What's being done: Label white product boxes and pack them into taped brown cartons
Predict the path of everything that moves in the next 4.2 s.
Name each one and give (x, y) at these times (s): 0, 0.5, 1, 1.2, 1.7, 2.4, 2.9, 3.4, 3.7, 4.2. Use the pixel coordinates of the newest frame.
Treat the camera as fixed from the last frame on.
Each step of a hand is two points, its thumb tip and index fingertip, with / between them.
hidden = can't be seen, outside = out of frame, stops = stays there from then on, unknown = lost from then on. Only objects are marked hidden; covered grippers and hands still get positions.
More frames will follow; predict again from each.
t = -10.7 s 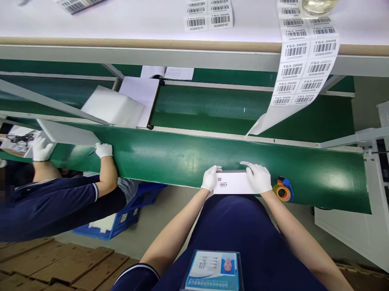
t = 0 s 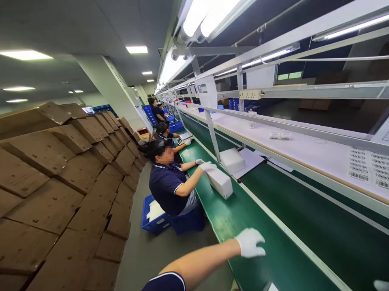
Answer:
white product box: (272, 288) (272, 288) (272, 288) (272, 288) (272, 288) (272, 288) (272, 288) (272, 288) (272, 288) outside
white product box: (219, 181) (256, 212) (289, 258) (302, 279) (302, 287) (298, 273) (297, 273) (297, 274) (297, 272) (295, 277)
small barcode label: hidden hidden outside outside outside (278, 264) (277, 263) (276, 263) (277, 261) (275, 267)
left hand: (264, 250)/(264, 240) (254, 204)/(259, 197) (297, 290)/(317, 261) outside (274, 270)/(274, 236) (267, 265)/(273, 239) (267, 266)/(273, 240) (267, 266)/(273, 239) (267, 267)/(273, 240) (272, 261)/(270, 242)

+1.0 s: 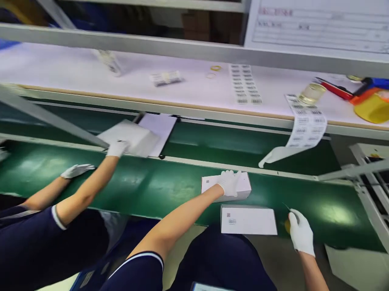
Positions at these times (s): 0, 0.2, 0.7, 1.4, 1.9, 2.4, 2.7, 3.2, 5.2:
white product box: (226, 186) (236, 191) (237, 193) (233, 189) (233, 189) (233, 190) (232, 189) (233, 193) hidden
small barcode label: (288, 208) (281, 207) (239, 197) (222, 194) (221, 194) (221, 195) (221, 194) (221, 197) hidden
left hand: (235, 196)/(239, 172) (247, 204)/(251, 179) (221, 200)/(213, 178) (217, 203)/(213, 181) (217, 203)/(213, 181) (216, 203)/(213, 181) (216, 203)/(213, 182) (218, 196)/(212, 184) unknown
right hand: (290, 213)/(289, 211) (286, 211)/(286, 209) (245, 196)/(245, 199) (226, 193)/(225, 195) (226, 193)/(224, 194) (226, 193)/(224, 195) (219, 186)/(227, 177) (258, 184)/(258, 183) unknown

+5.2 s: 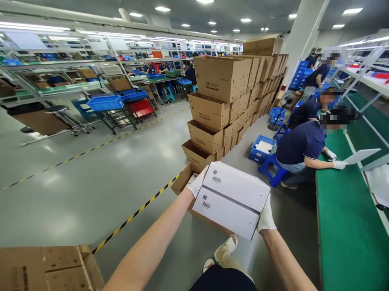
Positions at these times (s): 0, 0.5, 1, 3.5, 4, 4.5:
white product box: (226, 213) (227, 198) (222, 192) hidden hidden hidden
long brown carton: (190, 188) (190, 188) (190, 188) (224, 184) hidden hidden
blue and orange tape dispenser: outside outside outside outside outside (284, 251)
right hand: (266, 193)/(251, 193) (252, 182)/(242, 189) (227, 206)/(230, 195) (234, 204)/(239, 199) unknown

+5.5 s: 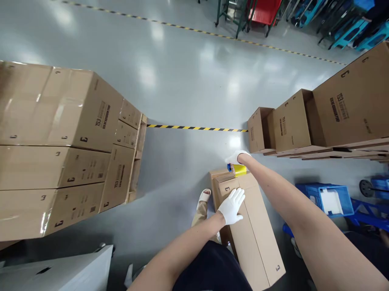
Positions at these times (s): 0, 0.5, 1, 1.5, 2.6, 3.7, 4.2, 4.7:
long brown carton: (250, 230) (247, 224) (251, 228) (249, 230) (247, 228) (264, 250) (261, 243) (258, 238)
blue and orange tape dispenser: (237, 168) (234, 166) (247, 175) outside outside outside outside outside
left hand: (244, 217)/(245, 196) (242, 215)/(247, 196) (242, 217)/(245, 197) (242, 216)/(239, 195) (250, 174)/(241, 170) unknown
right hand: (228, 164)/(233, 165) (227, 166)/(231, 166) (230, 157)/(236, 162) outside outside/(258, 283) outside (310, 286)/(305, 289) (300, 267)/(299, 282)

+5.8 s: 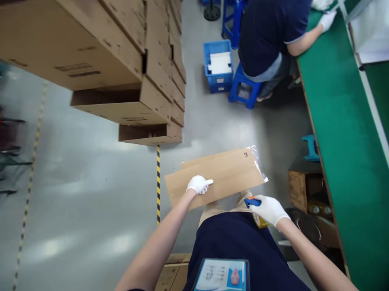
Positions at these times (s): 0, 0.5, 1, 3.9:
long brown carton: (216, 178) (202, 181) (210, 178) (202, 188)
blue and orange tape dispenser: (258, 210) (231, 195) (204, 180) (325, 242)
left hand: (215, 181)/(209, 187) (207, 182)/(201, 190) (207, 183)/(199, 188) unknown

